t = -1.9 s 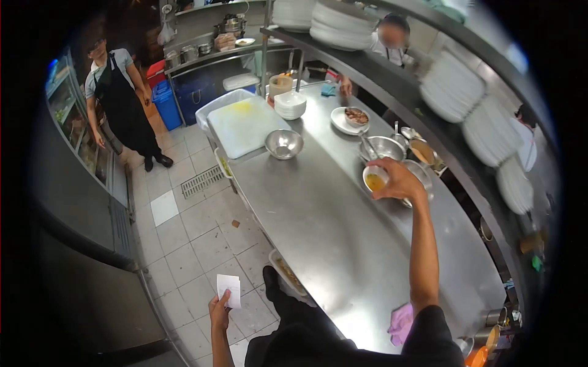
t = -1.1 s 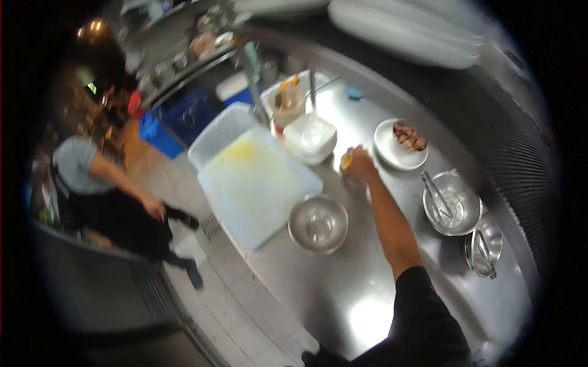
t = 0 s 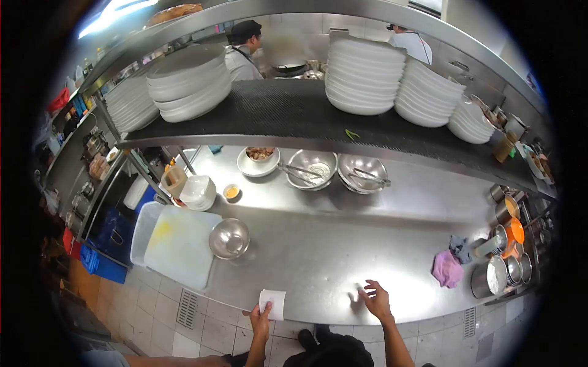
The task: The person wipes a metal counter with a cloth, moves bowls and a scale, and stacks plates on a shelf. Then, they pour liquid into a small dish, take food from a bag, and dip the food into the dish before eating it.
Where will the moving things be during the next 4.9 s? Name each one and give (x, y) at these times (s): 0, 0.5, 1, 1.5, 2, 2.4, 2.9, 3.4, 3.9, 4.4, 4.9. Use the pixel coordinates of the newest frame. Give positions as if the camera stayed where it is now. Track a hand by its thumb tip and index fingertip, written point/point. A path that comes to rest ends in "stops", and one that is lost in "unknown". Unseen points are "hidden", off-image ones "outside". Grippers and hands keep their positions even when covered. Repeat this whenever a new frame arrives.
white paper order slip: (272, 305) (310, 302) (332, 307) (327, 312) (325, 319) (333, 316) (345, 310) (370, 296) (394, 298) (388, 301) (552, 178)
left hand: (268, 303)/(270, 304) (306, 299)/(307, 299) (331, 305)/(329, 306) (321, 306)/(320, 304) (315, 310)/(314, 304) (321, 308)/(321, 304) (334, 304)/(331, 299) (357, 297)/(354, 291) (385, 293)/(384, 292) (373, 299)/(373, 298) (350, 304)/(348, 301)
right hand: (358, 293)/(366, 282) (357, 302)/(355, 295) (348, 309)/(345, 305) (337, 313)/(336, 312) (335, 316)/(338, 317) (342, 314)/(344, 313) (352, 306)/(353, 305) (380, 292)/(379, 288) (404, 298)/(406, 288) (394, 302)/(397, 297) (553, 182)/(556, 177)

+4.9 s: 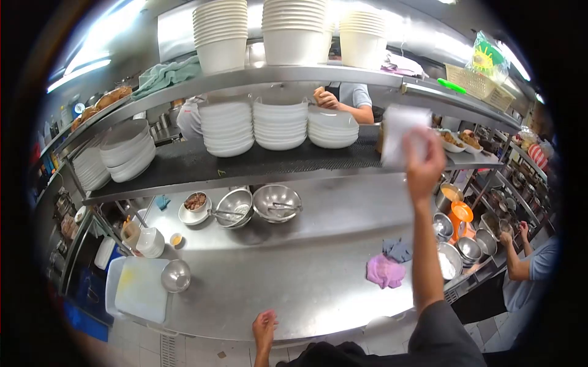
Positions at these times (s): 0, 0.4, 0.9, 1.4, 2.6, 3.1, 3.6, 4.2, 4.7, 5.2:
empty steel mixing bowl: (175, 276) (175, 276) (175, 276) (175, 276) (210, 281) (369, 281) (468, 248) stops
left hand: (272, 314)/(272, 313) (266, 327)/(265, 327) (254, 331)/(252, 332) (237, 317)/(237, 318) (194, 285)/(193, 279) (258, 284)/(260, 274) (271, 285)/(266, 273) (234, 282)/(230, 277) (179, 247)/(170, 241) (181, 239)/(171, 230)
right hand: (408, 140)/(412, 132) (418, 39)/(420, 35) (408, 34)/(406, 32) (410, 46)/(404, 45) (233, 298)/(242, 289) (374, 291)/(381, 288) (426, 246)/(421, 249) (316, 294)/(317, 292) (301, 307)/(309, 300) (279, 316)/(287, 314)

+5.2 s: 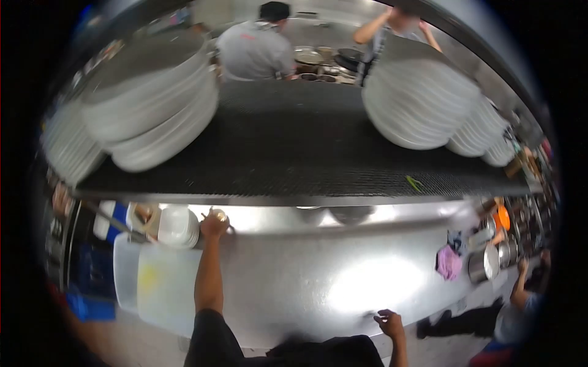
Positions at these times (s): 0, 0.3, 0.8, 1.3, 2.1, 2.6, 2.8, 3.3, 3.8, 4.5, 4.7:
small white dish of yellow liquid: (219, 216) (228, 219) (334, 271) (425, 289) (460, 294) hidden hidden hidden hidden hidden hidden
left hand: (226, 219)/(209, 206) (238, 230)/(226, 213) (337, 285)/(337, 260) (421, 298)/(425, 279) (461, 339)/(465, 331) (481, 357)/(480, 356) outside (514, 357)/(514, 357) (531, 325)/(532, 324) (513, 310)/(512, 310) (518, 289)/(516, 290)
right hand: (374, 318)/(379, 313) (368, 318)/(371, 314) (392, 333)/(394, 327) outside outside outside outside (507, 361)/(505, 362) (504, 358)/(502, 359) (533, 313)/(532, 313) (535, 296)/(534, 296)

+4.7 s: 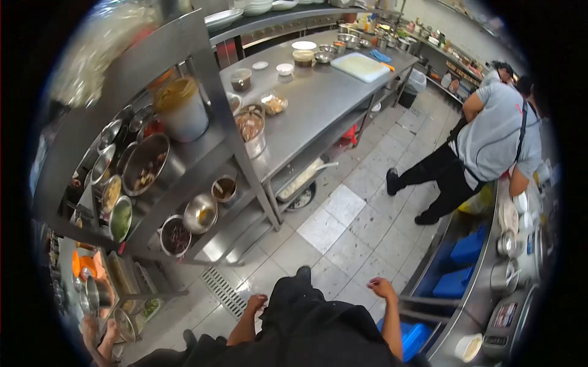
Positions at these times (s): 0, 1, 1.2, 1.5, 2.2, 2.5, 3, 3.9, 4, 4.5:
yellow food piece: hidden hidden hidden hidden hidden (289, 79) (311, 172) outside outside outside
yellow food piece: hidden hidden hidden hidden hidden (291, 79) (314, 167) outside outside outside
left hand: (266, 296)/(267, 297) (283, 108)/(278, 117) (277, 107)/(274, 116) (276, 105)/(277, 113) (274, 108)/(277, 116) (284, 109)/(283, 119) (321, 167)/(307, 176) outside outside outside
right hand: (367, 285)/(371, 281) (274, 97)/(273, 99) (281, 98)/(278, 102) (282, 99)/(275, 103) (285, 91)/(281, 91) (295, 80)/(293, 78) (324, 166)/(312, 160) outside outside outside

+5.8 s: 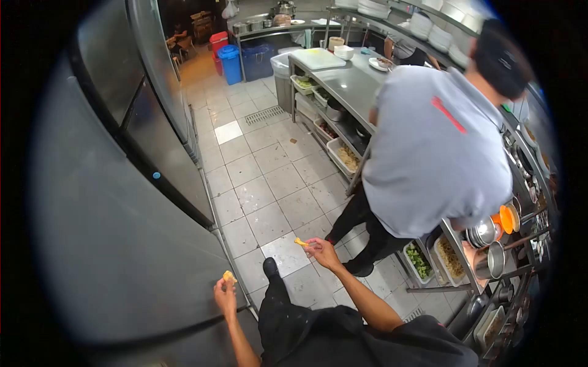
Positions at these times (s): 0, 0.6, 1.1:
yellow food piece: (229, 277) (232, 139) (257, 124)
yellow food piece: (300, 242) (303, 167) (409, 138)
left hand: (229, 279)/(228, 279) (232, 141)/(230, 143) (258, 121)/(255, 125)
right hand: (306, 250)/(307, 244) (307, 169)/(308, 169) (407, 139)/(407, 143)

